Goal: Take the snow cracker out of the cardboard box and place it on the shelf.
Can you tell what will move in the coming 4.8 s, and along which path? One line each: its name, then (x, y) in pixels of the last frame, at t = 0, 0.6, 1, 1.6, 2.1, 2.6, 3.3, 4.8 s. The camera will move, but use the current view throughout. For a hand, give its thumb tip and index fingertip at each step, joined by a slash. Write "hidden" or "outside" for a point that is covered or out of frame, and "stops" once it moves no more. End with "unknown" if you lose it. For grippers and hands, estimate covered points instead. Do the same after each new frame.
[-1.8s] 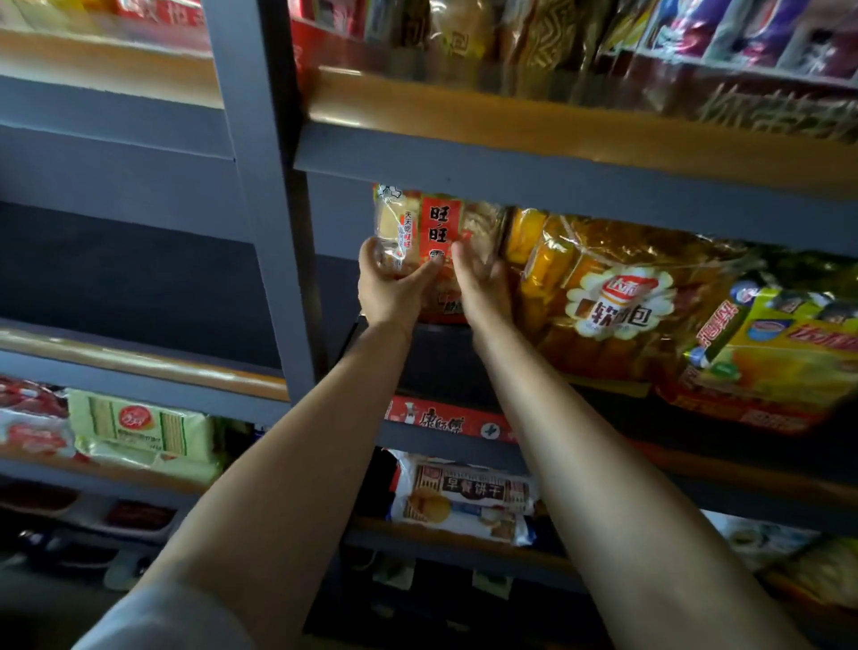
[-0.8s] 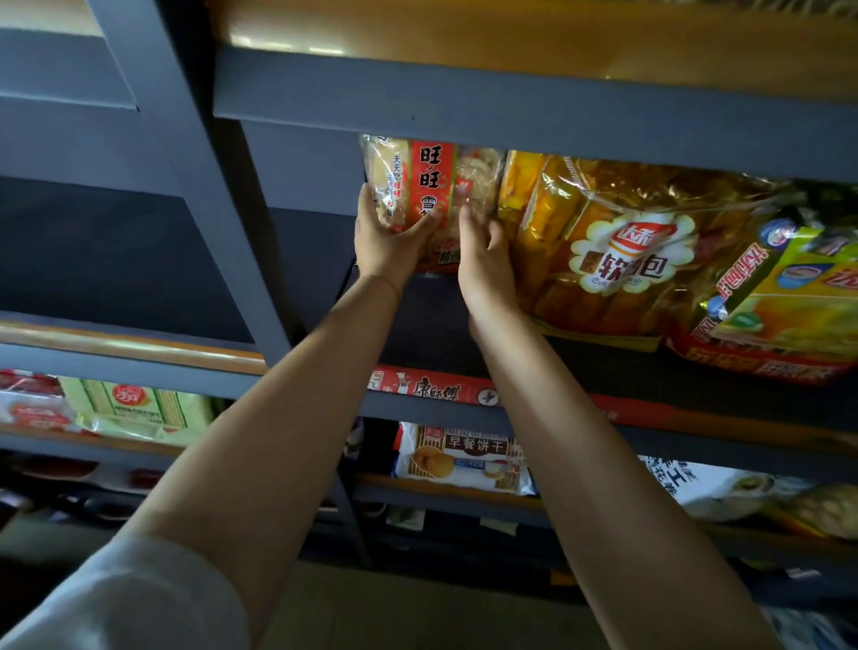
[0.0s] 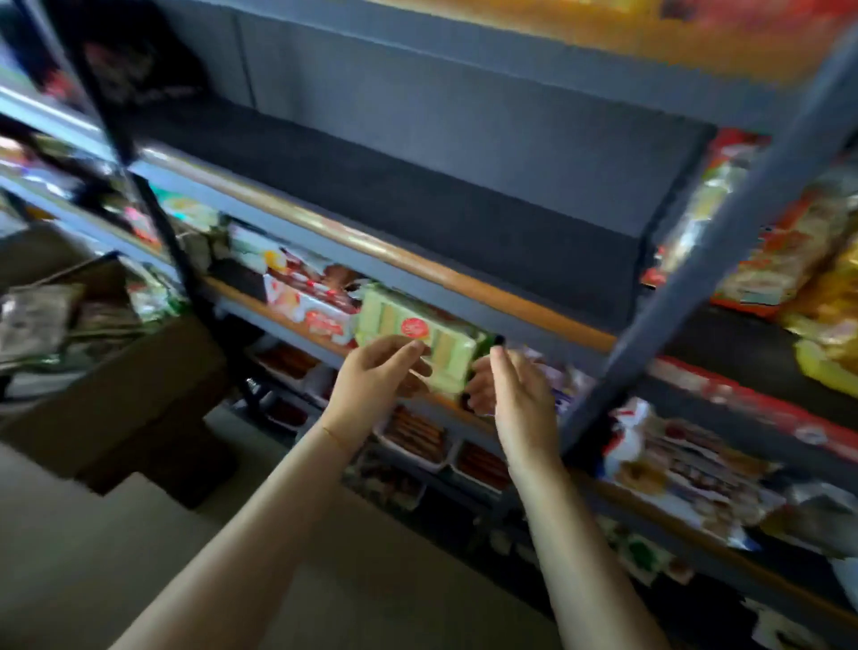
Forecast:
red snow cracker bag: hidden hidden hidden outside (50, 318) outside (34, 184) (800, 411)
left hand: (415, 348)/(427, 359) outside/(8, 377) outside outside outside outside outside (737, 360)/(720, 306)
right hand: (494, 342)/(471, 369) (60, 354)/(53, 376) outside outside (25, 330)/(31, 342) outside outside/(24, 232) outside

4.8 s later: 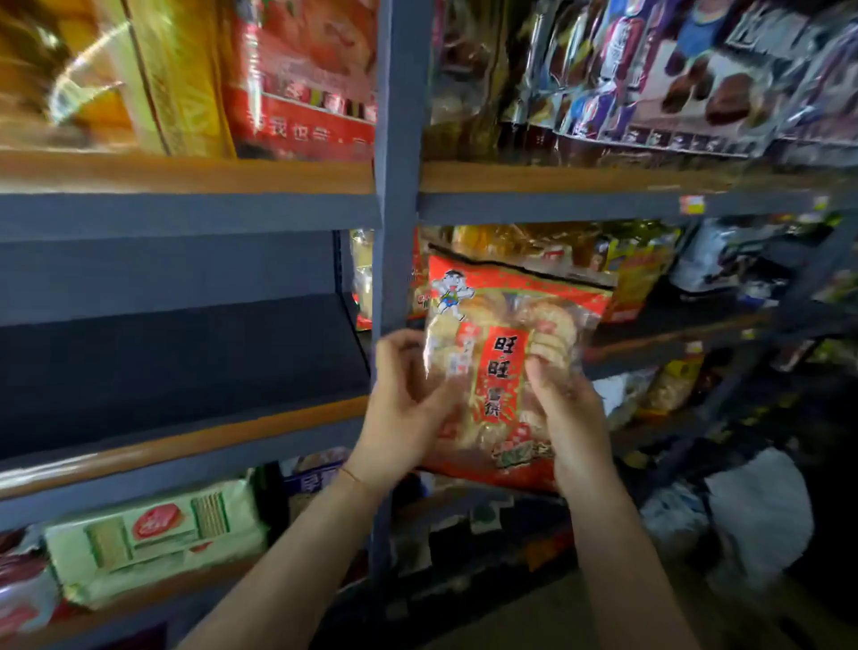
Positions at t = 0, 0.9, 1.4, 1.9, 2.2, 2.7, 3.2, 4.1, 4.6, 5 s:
red snow cracker bag: (504, 373) (408, 280) (410, 278) (413, 279) (404, 268) stops
left hand: (460, 374)/(429, 342) (449, 267)/(353, 269) (438, 272)/(353, 272) (450, 296)/(397, 283) (445, 307)/(418, 302) outside unknown
right hand: (531, 361)/(529, 361) (462, 263)/(456, 254) (466, 279)/(458, 265) (467, 273)/(459, 266) (483, 287)/(468, 282) (213, 530)/(201, 555) outside unknown

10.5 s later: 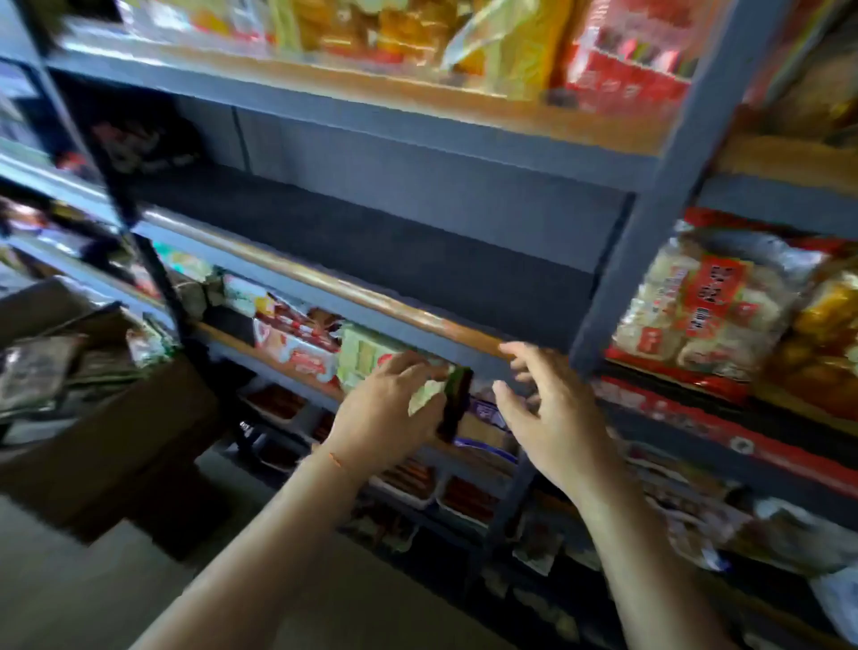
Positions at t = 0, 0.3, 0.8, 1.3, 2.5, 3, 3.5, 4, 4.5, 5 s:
red snow cracker bag: hidden hidden hidden hidden outside outside (40, 255) (237, 268) (425, 220) (515, 227)
left hand: (444, 393)/(443, 376) (122, 445)/(131, 425) outside outside outside outside outside/(45, 255) (189, 284)/(205, 279) (378, 240)/(392, 228) (480, 246)/(486, 228)
right hand: (498, 382)/(500, 347) (198, 446)/(210, 415) (38, 389)/(49, 376) outside outside outside (57, 268)/(78, 272) (237, 306)/(276, 326) (439, 256)/(470, 255) (540, 246)/(567, 255)

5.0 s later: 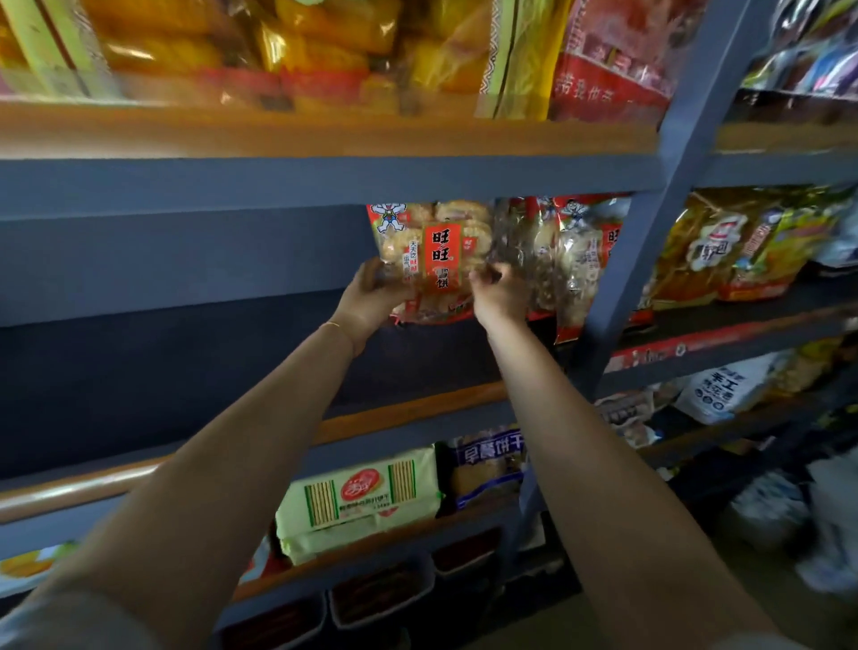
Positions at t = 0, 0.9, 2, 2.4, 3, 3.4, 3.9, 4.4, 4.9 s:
red snow cracker bag: (437, 257) (462, 238) hidden hidden hidden hidden hidden hidden (482, 272)
red snow cracker bag: hidden hidden hidden hidden outside outside hidden hidden (290, 481)
left hand: (420, 292)/(402, 270) (462, 272)/(418, 239) outside unknown
right hand: (473, 267)/(491, 265) (452, 260)/(489, 246) outside unknown

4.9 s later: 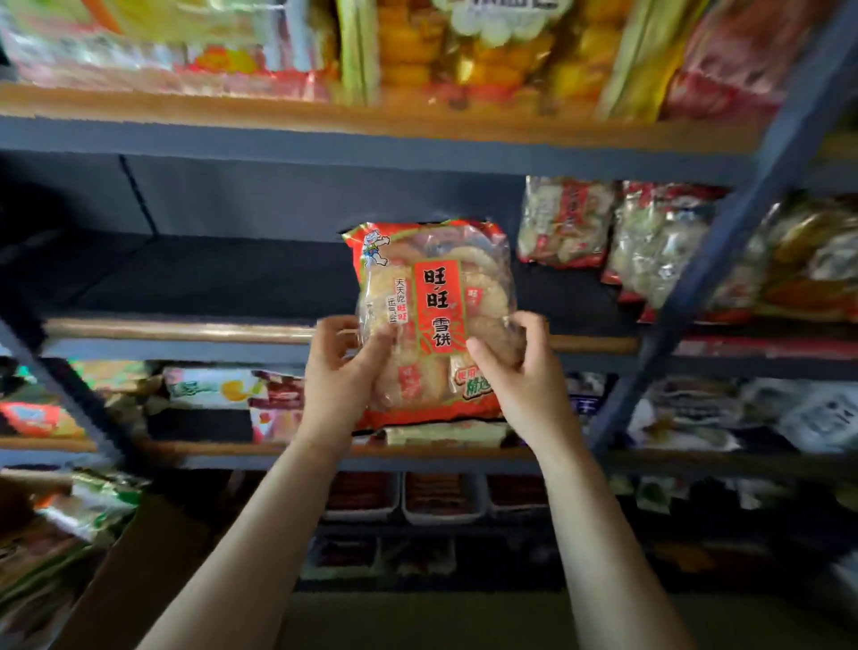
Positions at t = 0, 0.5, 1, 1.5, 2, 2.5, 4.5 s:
red snow cracker bag: (434, 319) (561, 246) (569, 238) (575, 233) (579, 227) hidden hidden
left hand: (391, 323)/(372, 328) (517, 253)/(509, 261) (556, 234)/(537, 227) (553, 258)/(532, 226) (454, 334)/(463, 338) (175, 516)/(171, 524) outside
right hand: (473, 342)/(500, 324) (584, 263)/(609, 243) (581, 236)/(620, 228) (580, 248)/(631, 237) (509, 315)/(511, 321) (228, 480)/(235, 490) outside

